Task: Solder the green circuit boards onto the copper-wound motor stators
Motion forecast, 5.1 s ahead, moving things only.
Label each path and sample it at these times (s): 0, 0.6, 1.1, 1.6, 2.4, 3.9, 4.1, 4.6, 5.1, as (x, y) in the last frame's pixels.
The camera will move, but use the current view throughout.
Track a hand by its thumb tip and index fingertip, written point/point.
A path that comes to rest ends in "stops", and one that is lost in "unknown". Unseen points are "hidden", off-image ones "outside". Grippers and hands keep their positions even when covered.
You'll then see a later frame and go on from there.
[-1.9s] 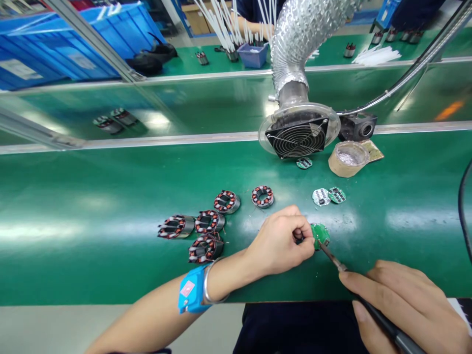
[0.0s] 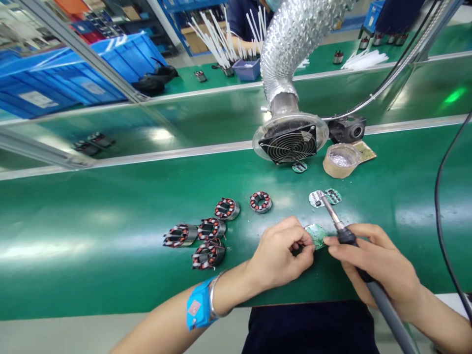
soldering iron: (365, 275) (396, 307) (392, 309) (401, 294) (364, 313) (347, 255) (351, 249) (339, 246) (381, 245)
left hand: (308, 248)/(310, 251) (307, 245)/(309, 251) (307, 246)/(309, 252) (307, 245)/(308, 251) (306, 246)/(307, 251) (304, 250)/(304, 251) (317, 248)/(312, 247) (309, 238)/(304, 241) (306, 241)/(305, 243)
right hand: (348, 261)/(326, 250) (377, 289)/(354, 275) (375, 291)/(351, 278) (379, 277)/(362, 259) (360, 301)/(341, 290) (326, 244)/(314, 233) (327, 242)/(316, 227) (322, 232)/(306, 224) (364, 245)/(342, 238)

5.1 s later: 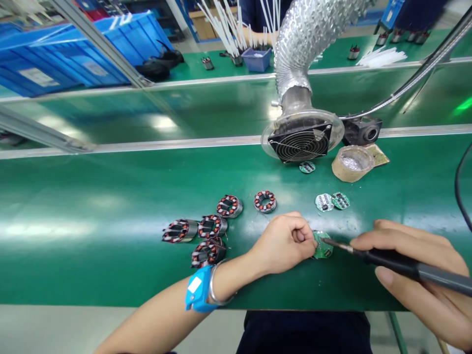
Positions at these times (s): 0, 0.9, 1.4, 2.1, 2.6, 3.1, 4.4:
soldering iron: (402, 265) (407, 259) (365, 267) (354, 266) (358, 257) (357, 247) (337, 261)
copper-wound motor stator: hidden hidden (307, 246) (312, 245) (314, 245) stops
left hand: (312, 246)/(311, 249) (310, 245)/(309, 250) (316, 259)/(311, 243) (306, 254)/(308, 242) (307, 254)/(308, 241) (315, 266)/(324, 234) (323, 260)/(328, 236)
right hand: (381, 261)/(357, 252) (388, 257)/(366, 253) (333, 251)/(319, 252) (329, 256)/(317, 246) (326, 255)/(319, 235) (319, 259)/(318, 226) (314, 254)/(319, 222)

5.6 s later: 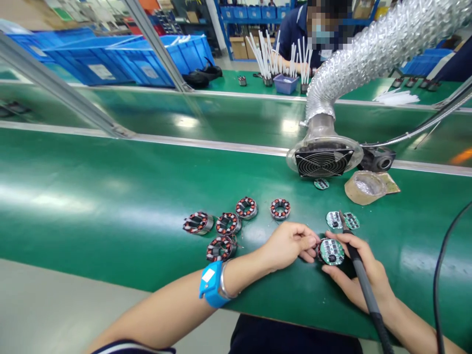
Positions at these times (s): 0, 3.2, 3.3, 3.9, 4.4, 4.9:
soldering iron: (359, 270) (358, 263) (358, 267) (348, 250) (347, 282) (352, 281)
copper-wound motor stator: (325, 253) (332, 254) (330, 251) (321, 232) stops
round green circuit board: (332, 252) (336, 251) (333, 247) (324, 227) stops
copper-wound motor stator: (280, 208) (280, 208) (280, 208) (304, 253) (320, 262) (325, 260)
left hand: (326, 240)/(318, 245) (321, 247)/(322, 245) (319, 246)/(323, 241) (305, 267)/(308, 235) (316, 250)/(308, 248) (321, 276)/(305, 284)
right hand: (328, 263)/(337, 236) (327, 258)/(333, 232) (328, 261)/(334, 234) (329, 243)/(336, 222) (321, 275)/(328, 251) (327, 275)/(333, 251)

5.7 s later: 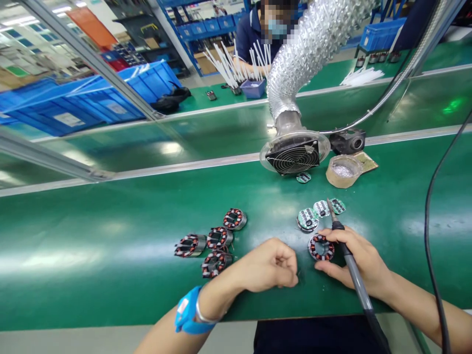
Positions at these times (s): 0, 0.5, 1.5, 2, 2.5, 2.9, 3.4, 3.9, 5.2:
soldering iron: (350, 261) (365, 228) (361, 263) (357, 267) (357, 267) (350, 267) (402, 313) (381, 318) (359, 278)
round green circuit board: (338, 206) (337, 206) (326, 245) (322, 250) (323, 247) (322, 249) (325, 249) (325, 251) (320, 250)
left hand: (297, 284)/(289, 283) (292, 237)/(294, 236) (293, 231)/(299, 223) (310, 250)/(311, 246) (319, 257)/(315, 255) (317, 252)/(314, 254) (315, 254)/(317, 258) (316, 255)/(317, 260) (303, 261)/(309, 259)
right hand: (320, 264)/(325, 241) (346, 215)/(343, 210) (326, 259)/(330, 240) (327, 260)/(325, 242) (330, 256)/(323, 244) (332, 252)/(325, 253) (378, 294)/(357, 265) (371, 302)/(348, 288) (336, 260)/(324, 252)

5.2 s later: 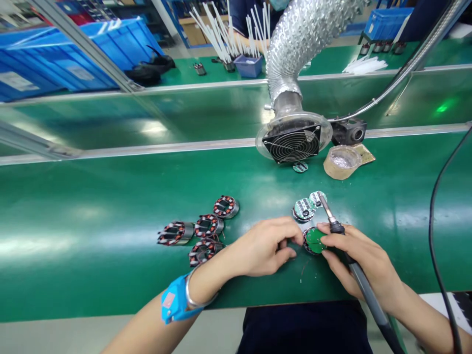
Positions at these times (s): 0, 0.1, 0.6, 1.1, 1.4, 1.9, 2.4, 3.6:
soldering iron: (353, 267) (353, 268) (354, 265) (383, 270) (400, 315) (386, 317) (384, 321) (351, 253)
left hand: (297, 250)/(304, 249) (305, 253)/(306, 254) (314, 251)/(311, 253) (310, 254)/(312, 258) (307, 255)/(311, 260) (308, 255)/(312, 260) (310, 252)/(310, 260) (318, 265)/(317, 263)
right hand: (330, 250)/(320, 242) (331, 250)/(321, 241) (333, 246)/(320, 244) (352, 253)/(345, 246) (384, 301)/(361, 277) (373, 299)/(351, 287) (372, 301)/(350, 292) (331, 247)/(322, 236)

